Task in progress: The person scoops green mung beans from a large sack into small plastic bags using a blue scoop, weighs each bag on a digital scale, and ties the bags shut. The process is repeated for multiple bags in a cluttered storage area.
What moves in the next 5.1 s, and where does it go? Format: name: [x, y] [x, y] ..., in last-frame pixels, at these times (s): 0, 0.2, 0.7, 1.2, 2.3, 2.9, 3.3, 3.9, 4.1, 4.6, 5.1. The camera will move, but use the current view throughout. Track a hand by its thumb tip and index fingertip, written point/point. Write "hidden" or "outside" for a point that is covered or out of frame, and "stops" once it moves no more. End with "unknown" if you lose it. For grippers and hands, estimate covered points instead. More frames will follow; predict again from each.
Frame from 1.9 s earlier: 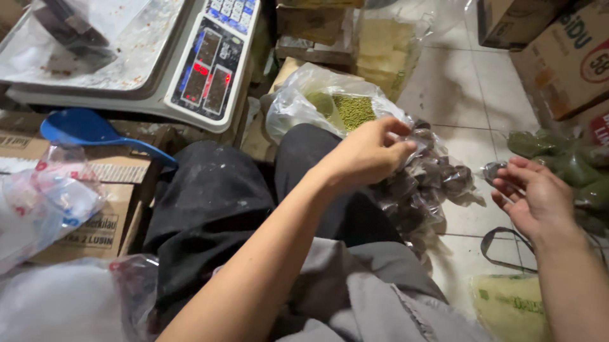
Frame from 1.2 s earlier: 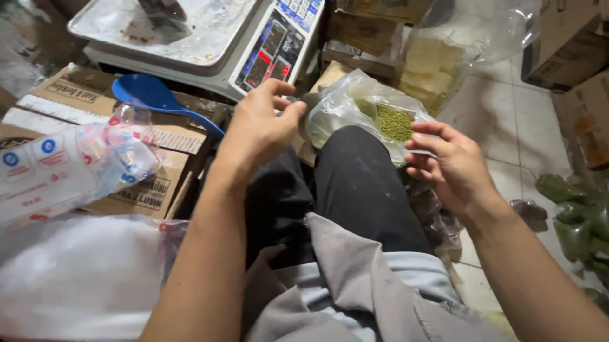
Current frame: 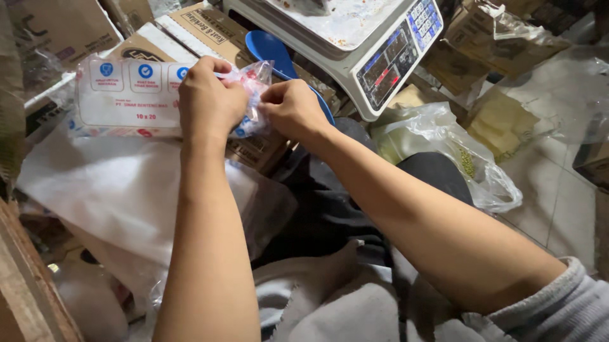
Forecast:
small clear plastic bag: hidden hidden [311, 82] [462, 95] [502, 131] [504, 136] [475, 121] [488, 80] [474, 81] [448, 83] [476, 104]
white plastic sack of mung beans: [442, 152] [442, 152] [442, 152] [442, 152] [442, 152] [442, 152] [442, 152] [442, 152] [442, 152] [481, 151] [487, 151]
printed pack of plastic bags: [157, 97] [157, 96] [161, 102] [184, 107] stops
left hand: [229, 82]/[225, 68] [230, 83]/[225, 69] [233, 85]/[230, 76] [353, 94]/[349, 92] [515, 153]/[487, 158] [507, 137]/[486, 140] [485, 160]/[499, 160] [489, 76]/[472, 81] [504, 96]/[480, 82] [449, 116]/[443, 89] [457, 84]/[444, 91]
right hand: [261, 108]/[264, 104] [260, 108]/[267, 109] [350, 85]/[355, 88] [522, 89]/[519, 92] [502, 169]/[517, 145] [522, 174]/[507, 155] [494, 165]/[497, 146] [476, 157]/[477, 168] [461, 154]/[465, 170] [455, 146]/[454, 153] [488, 148]/[538, 164]

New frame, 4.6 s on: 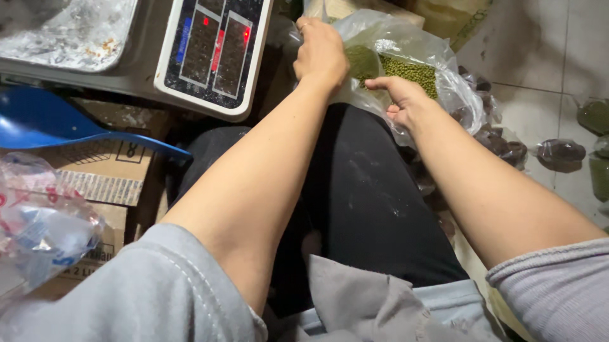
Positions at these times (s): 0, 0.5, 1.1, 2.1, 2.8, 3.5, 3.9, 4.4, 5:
small clear plastic bag: [314, 13] [362, 25] [362, 26] hidden [336, 38] [355, 2] [394, 8] [400, 68] [405, 88]
translucent plastic scoop: [363, 63] hidden hidden [379, 82] [393, 91] [430, 79] [458, 71] [473, 66] [500, 65]
white plastic sack of mung beans: [400, 74] [404, 76] [391, 76] hidden [393, 96] [398, 114] stops
left hand: [337, 58]/[313, 24] [322, 12]/[317, 24] [302, 9]/[295, 17] unknown
right hand: [368, 82]/[376, 86] [405, 69]/[472, 59] [382, 82]/[443, 31] [356, 87]/[356, 101] [408, 95]/[403, 94] [482, 76]/[474, 69] [530, 63]/[508, 52] [550, 53]/[542, 41] [559, 40]/[556, 30]

